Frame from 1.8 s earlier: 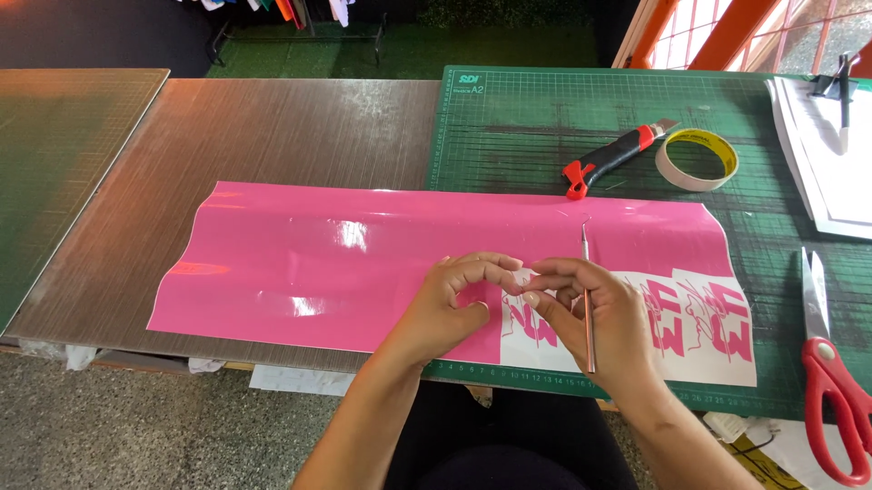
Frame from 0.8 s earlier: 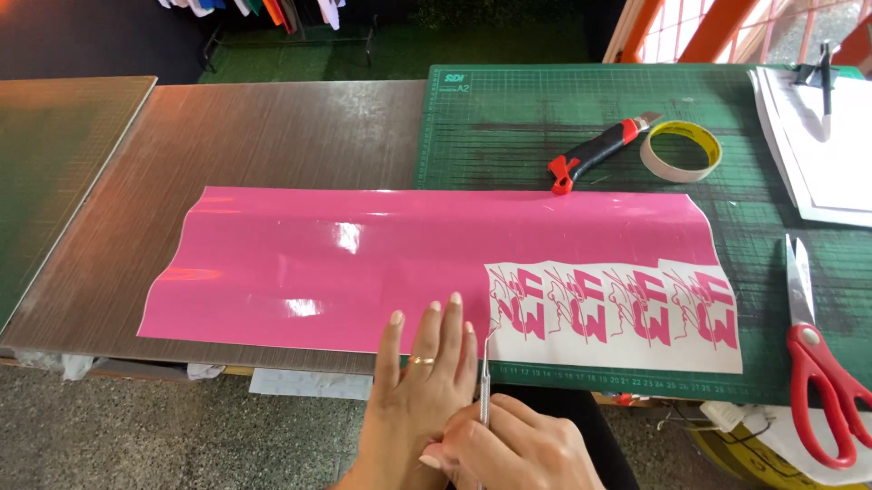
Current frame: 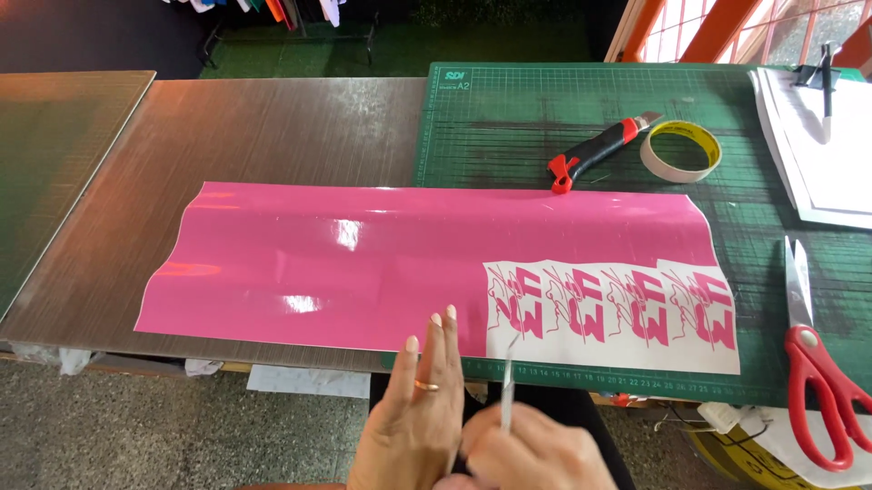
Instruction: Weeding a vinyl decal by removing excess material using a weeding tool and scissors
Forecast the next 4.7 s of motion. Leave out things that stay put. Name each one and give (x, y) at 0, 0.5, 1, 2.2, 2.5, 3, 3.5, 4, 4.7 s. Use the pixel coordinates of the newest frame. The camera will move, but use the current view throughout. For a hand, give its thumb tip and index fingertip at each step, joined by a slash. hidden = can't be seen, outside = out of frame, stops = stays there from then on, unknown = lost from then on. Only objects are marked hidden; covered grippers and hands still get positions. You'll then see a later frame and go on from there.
metal weeding tool: (507, 406) (608, 331) (583, 364) (558, 356) (558, 355) (550, 358) (559, 355) (568, 355) (566, 352)
left hand: (440, 389)/(457, 322) (460, 318)/(472, 296) (470, 322)/(487, 302) (470, 322)/(492, 308) stops
right hand: (435, 465)/(479, 470) (566, 297)/(546, 282) (525, 330)/(534, 334) (511, 323)/(527, 335) (512, 322)/(524, 335) (511, 325)/(522, 336) (512, 324)/(527, 335) stops

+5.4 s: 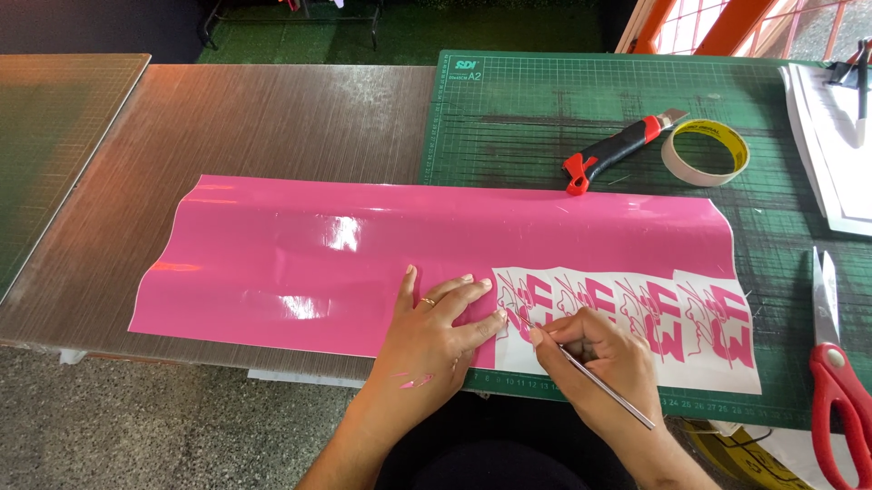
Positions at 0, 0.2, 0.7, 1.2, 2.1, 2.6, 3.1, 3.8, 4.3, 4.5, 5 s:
metal weeding tool: (589, 373) (591, 377) (579, 386) (578, 390) (618, 407) (627, 410) (663, 391) (581, 418) (686, 442) (706, 427) (832, 389)
left hand: (476, 333)/(502, 323) (476, 334)/(501, 324) (478, 337)/(500, 322) (477, 344)/(502, 320) (477, 336)/(500, 322) (479, 336)/(500, 322) (478, 334)/(492, 303) (486, 336)/(493, 304) (437, 353)/(433, 336) (488, 425)/(469, 358) (494, 419)/(487, 354)
right hand: (533, 334)/(545, 354) (534, 338)/(549, 358) (530, 347)/(549, 358) (529, 344)/(545, 363) (556, 364)/(580, 385) (559, 371)/(586, 391) (593, 365)/(620, 384) (509, 400)/(541, 419) (597, 403)/(622, 410) (627, 364)/(644, 364) (796, 370)/(807, 371)

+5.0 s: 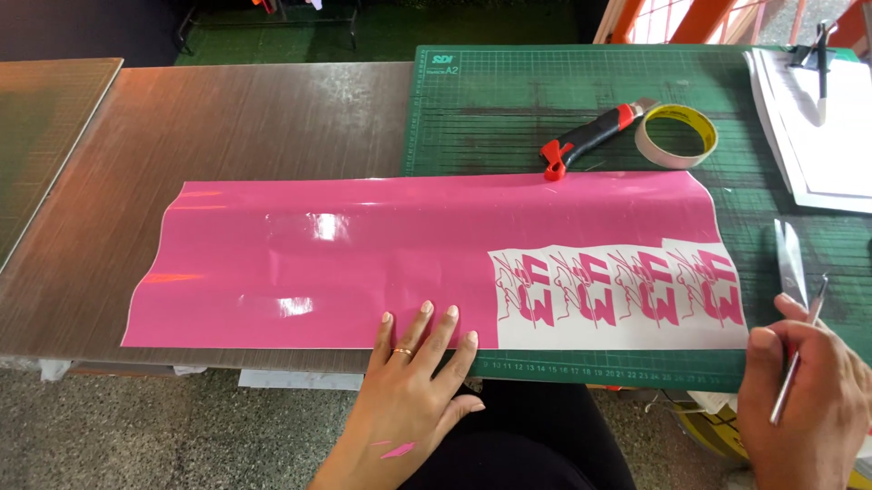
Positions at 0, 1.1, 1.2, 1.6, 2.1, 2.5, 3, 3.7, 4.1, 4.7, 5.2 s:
pink vinyl decal sheet: (439, 263) (507, 271) (511, 269) (522, 269) stops
metal weeding tool: (798, 351) outside (819, 336) (687, 342) (607, 326) (582, 324) (579, 324) (584, 339) (614, 333) (661, 295) (668, 302)
left hand: (482, 401)/(471, 338) (502, 409)/(509, 341) (506, 411)/(514, 338) (535, 390)/(516, 329) (536, 342)/(512, 271) (529, 337)/(512, 269) (526, 335)/(510, 261) (529, 334)/(540, 258) (528, 336)/(539, 262) (536, 334)/(540, 278) (537, 332)/(541, 284)
right hand: (765, 335)/(775, 336) outside/(841, 271) (835, 331)/(823, 271) (640, 301)/(631, 278) (569, 304)/(574, 306) (550, 302)/(560, 313) (547, 301)/(561, 316) (560, 309)/(567, 321) (588, 308)/(591, 299) (639, 285)/(619, 293) (654, 291)/(629, 292)

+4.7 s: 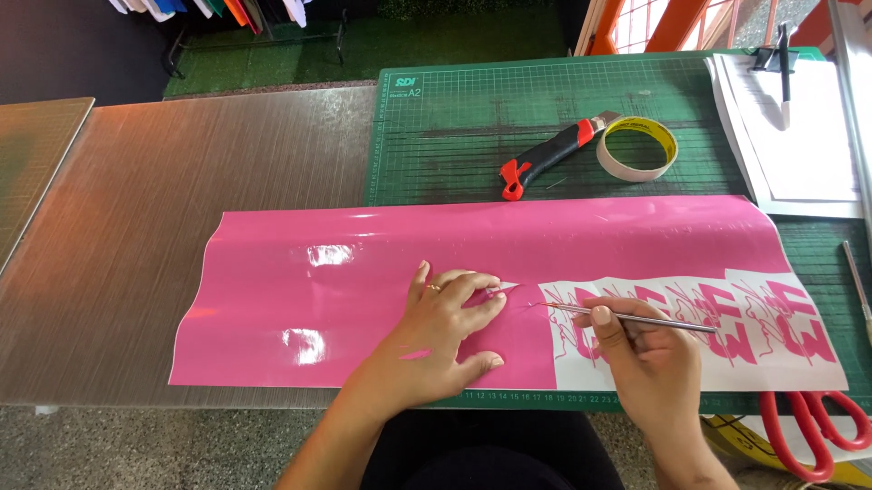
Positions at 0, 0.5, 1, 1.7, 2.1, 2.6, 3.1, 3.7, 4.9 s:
metal weeding tool: (624, 317) (633, 323) (585, 315) (576, 340) (577, 343) (592, 343) (649, 312) (648, 342) (633, 337)
crumpled pink vinyl scrap: (507, 295) (515, 298) (517, 305) (514, 314) (513, 314) (509, 316) (509, 315) (512, 318) (515, 327)
left hand: (501, 363)/(506, 303) (502, 360)/(507, 309) (504, 361)/(507, 317) (503, 364)/(503, 328) (525, 361)/(535, 345) (519, 368)/(531, 339) (513, 358)/(534, 323) (513, 364)/(523, 335) (508, 361)/(521, 353)
right hand: (602, 309)/(585, 315) (618, 313)/(596, 313) (542, 353)/(558, 333) (535, 351)/(538, 314) (554, 351)/(540, 319) (564, 357)/(546, 325) (688, 338)/(632, 265) (616, 323)/(600, 317) (596, 323)/(592, 312)

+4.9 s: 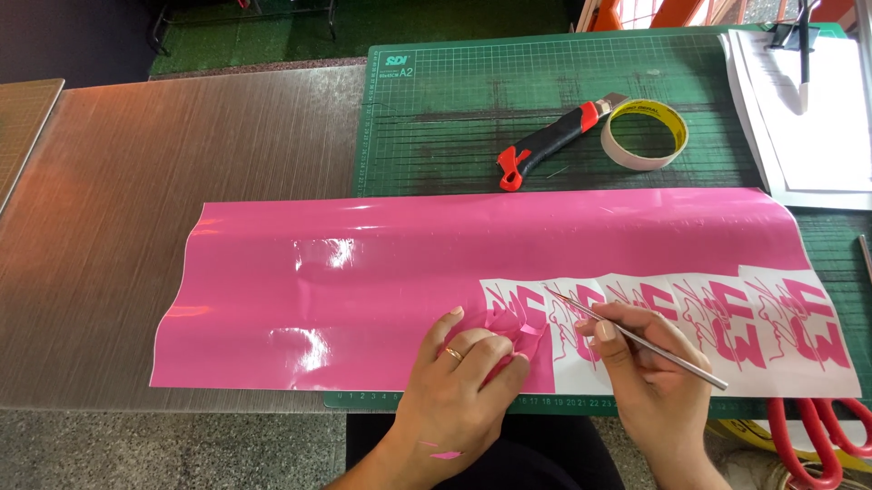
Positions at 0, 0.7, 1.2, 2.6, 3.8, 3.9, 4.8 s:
metal weeding tool: (638, 339) (634, 341) (676, 346) (657, 346) (658, 347) (656, 347) (610, 364)
crumpled pink vinyl scrap: (512, 329) (515, 337) (517, 338) (518, 352) (522, 363) stops
left hand: (504, 365)/(518, 357) (509, 371)/(528, 366) (507, 370)/(521, 367) (499, 390)/(514, 389) (511, 411)/(529, 416) (513, 413)/(526, 414) (518, 401)/(508, 405)
right hand: (598, 324)/(594, 312) (607, 329)/(596, 313) (635, 330)/(622, 330) (618, 335)/(600, 342) (619, 335)/(600, 342) (618, 337)/(601, 343) (571, 350)/(557, 341)

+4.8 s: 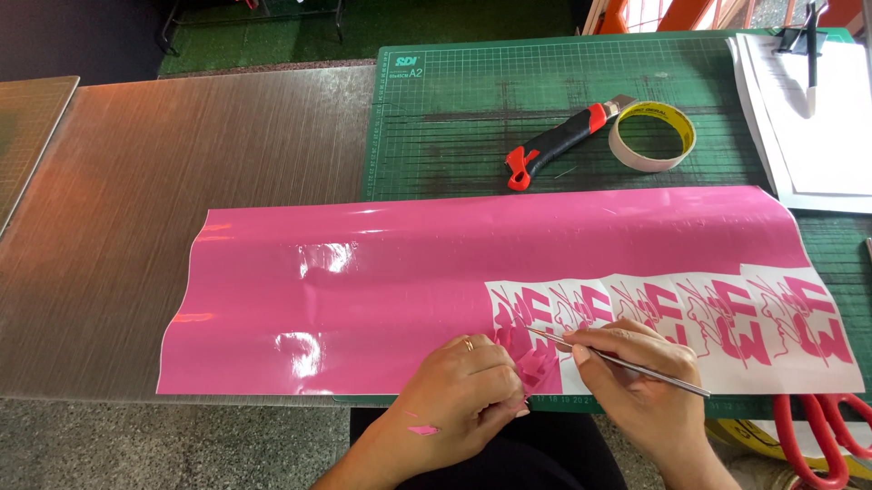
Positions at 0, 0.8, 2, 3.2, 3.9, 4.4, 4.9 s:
metal weeding tool: (616, 361) (611, 363) (607, 360) (597, 364) (622, 357) (629, 354) (603, 354)
right hand: (577, 347)/(563, 338) (573, 348)/(562, 339) (569, 350)/(555, 335) (556, 360)/(544, 341) (583, 344)/(568, 330) (599, 344)/(570, 328) (573, 349)/(550, 334)

